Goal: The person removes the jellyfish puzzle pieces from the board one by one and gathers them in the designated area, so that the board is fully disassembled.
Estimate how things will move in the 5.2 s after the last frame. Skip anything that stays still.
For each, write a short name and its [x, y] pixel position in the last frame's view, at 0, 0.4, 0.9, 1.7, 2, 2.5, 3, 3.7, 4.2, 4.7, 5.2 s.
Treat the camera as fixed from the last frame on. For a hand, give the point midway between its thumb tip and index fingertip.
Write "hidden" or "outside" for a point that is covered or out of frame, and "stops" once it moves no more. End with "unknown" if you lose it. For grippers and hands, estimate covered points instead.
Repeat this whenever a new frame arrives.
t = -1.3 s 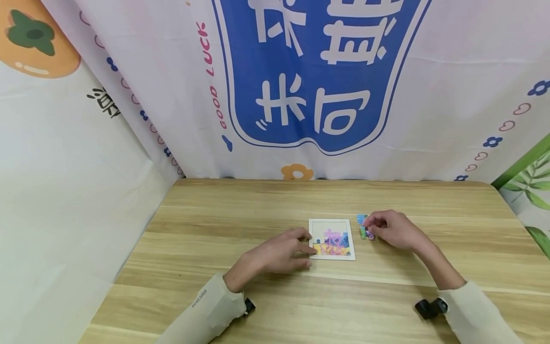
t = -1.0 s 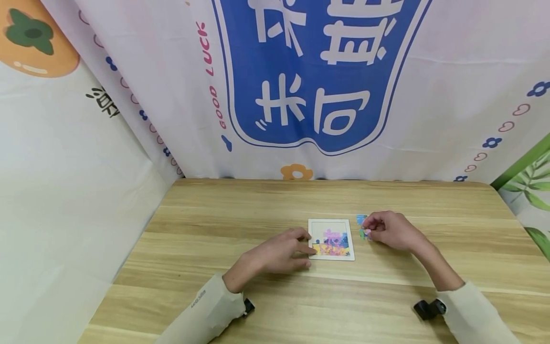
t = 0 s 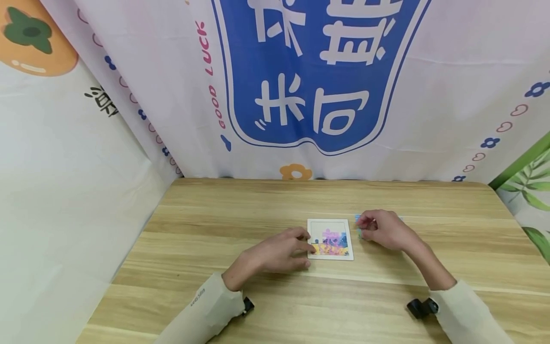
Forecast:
pink and purple cross-shaped puzzle piece: [330, 237] [330, 237] [330, 237] [330, 238] [329, 238] [330, 236] [330, 236] [331, 236] [346, 234] [369, 232] [384, 235]
right hand: [350, 231] [335, 232] [325, 238] [323, 238] [324, 237] [323, 236] [323, 230] [324, 229] [339, 228] [362, 225] [376, 228]

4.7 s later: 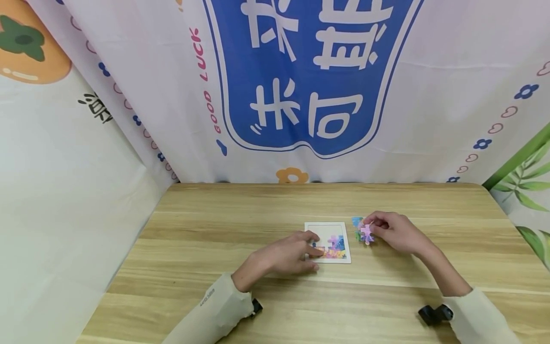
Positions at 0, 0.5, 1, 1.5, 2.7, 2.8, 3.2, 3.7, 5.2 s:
pink and purple cross-shaped puzzle piece: [366, 234] [381, 236] [381, 236] [379, 238] hidden hidden hidden hidden hidden
left hand: [314, 259] [313, 259] [314, 259] [314, 259] [319, 258] [321, 257] [327, 258] stops
right hand: [359, 227] [373, 230] [372, 229] [371, 236] [348, 232] [344, 232] [333, 236] [331, 240] [330, 239]

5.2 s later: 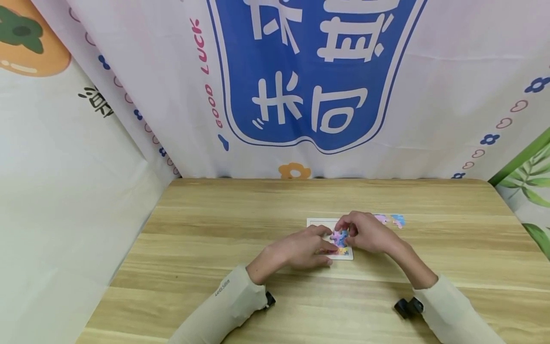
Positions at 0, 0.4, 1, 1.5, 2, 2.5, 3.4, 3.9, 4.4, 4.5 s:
pink and blue puzzle piece: [339, 237] [340, 238] [351, 237] [381, 235] [398, 236] stops
right hand: [333, 236] [333, 232] [343, 230] [367, 229] [387, 229] [391, 230] stops

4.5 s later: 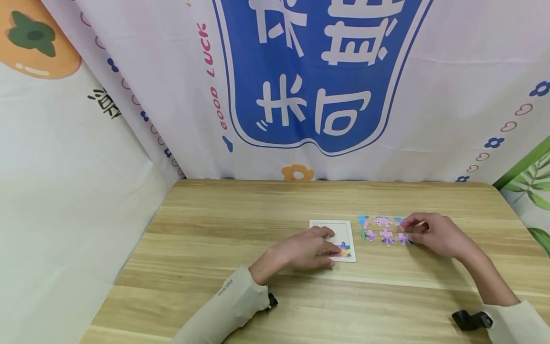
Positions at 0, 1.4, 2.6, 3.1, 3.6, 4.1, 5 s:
yellow corner puzzle piece: hidden [319, 250] [319, 250] [320, 249] [319, 249] [336, 248] [368, 250]
left hand: [330, 257] [303, 266] [304, 266] unknown
right hand: [396, 233] [324, 241] [314, 248] [313, 247] [312, 242] [329, 239] [360, 242]

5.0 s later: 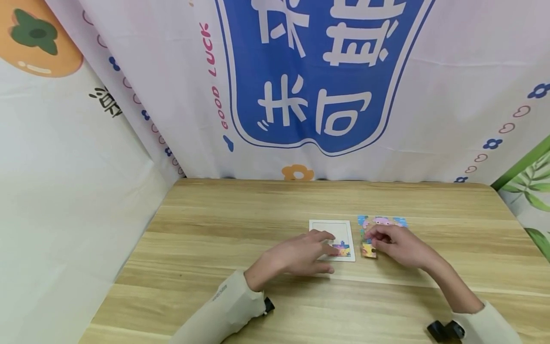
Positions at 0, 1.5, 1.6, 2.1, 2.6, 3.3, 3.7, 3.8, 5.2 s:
left hand: [328, 261] [324, 264] [324, 263] [322, 262] [313, 262] [311, 267] stops
right hand: [359, 242] [362, 249] [362, 249] [354, 246] [336, 245] [326, 248] stops

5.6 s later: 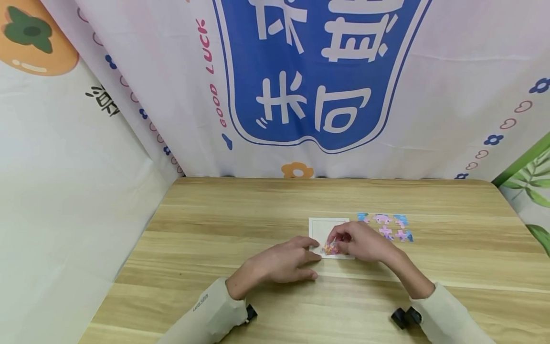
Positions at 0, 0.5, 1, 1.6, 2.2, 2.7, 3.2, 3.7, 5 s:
pink and orange puzzle piece: [331, 248] [337, 247] [362, 247] [386, 250] [389, 251] [389, 251] [389, 251] [389, 251] hidden
right hand: [325, 245] [332, 242] [354, 241] [377, 243] [381, 247] [381, 246] [381, 249] [381, 248] [335, 244]

